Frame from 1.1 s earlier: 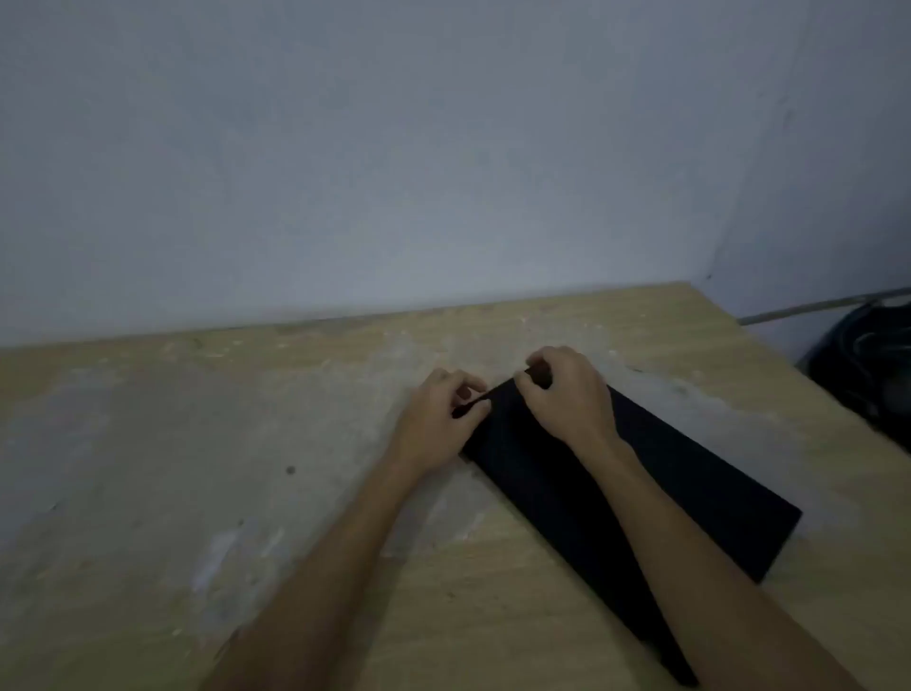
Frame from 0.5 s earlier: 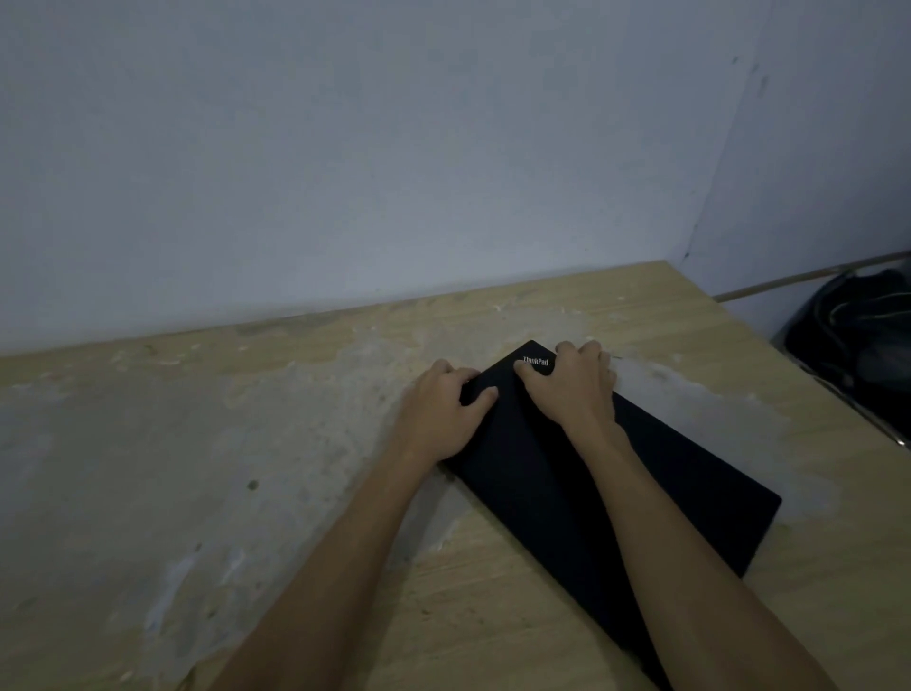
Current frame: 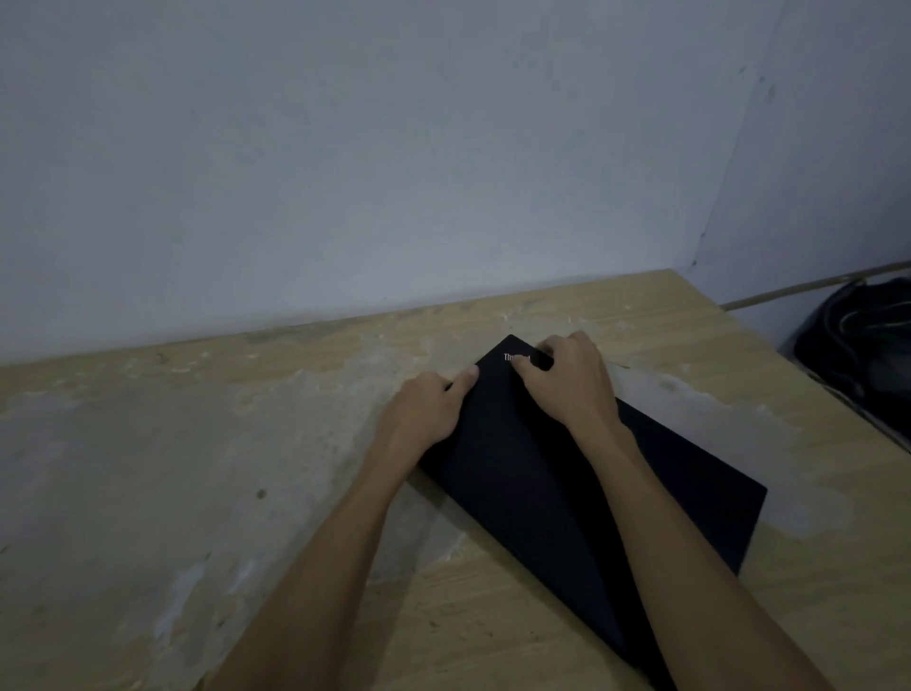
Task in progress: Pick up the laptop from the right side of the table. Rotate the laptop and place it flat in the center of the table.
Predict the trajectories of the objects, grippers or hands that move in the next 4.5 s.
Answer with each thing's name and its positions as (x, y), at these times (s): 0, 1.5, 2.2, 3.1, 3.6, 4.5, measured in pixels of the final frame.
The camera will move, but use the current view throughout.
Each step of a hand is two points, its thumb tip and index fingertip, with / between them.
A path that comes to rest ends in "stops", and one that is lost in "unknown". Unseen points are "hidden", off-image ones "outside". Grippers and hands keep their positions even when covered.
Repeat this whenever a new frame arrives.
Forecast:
black ThinkPad laptop: (581, 482) (410, 399) (418, 334) (344, 371) (382, 347) (386, 365)
left hand: (473, 366)/(447, 423) (333, 304)/(343, 315) (314, 331)/(313, 330) (249, 350)/(268, 366) (283, 359)/(282, 338) (288, 371)/(281, 370)
right hand: (514, 354)/(535, 360) (456, 307)/(441, 321) (496, 318)/(500, 317) (471, 316)/(446, 332) (471, 328)/(465, 336) (443, 366)/(469, 324)

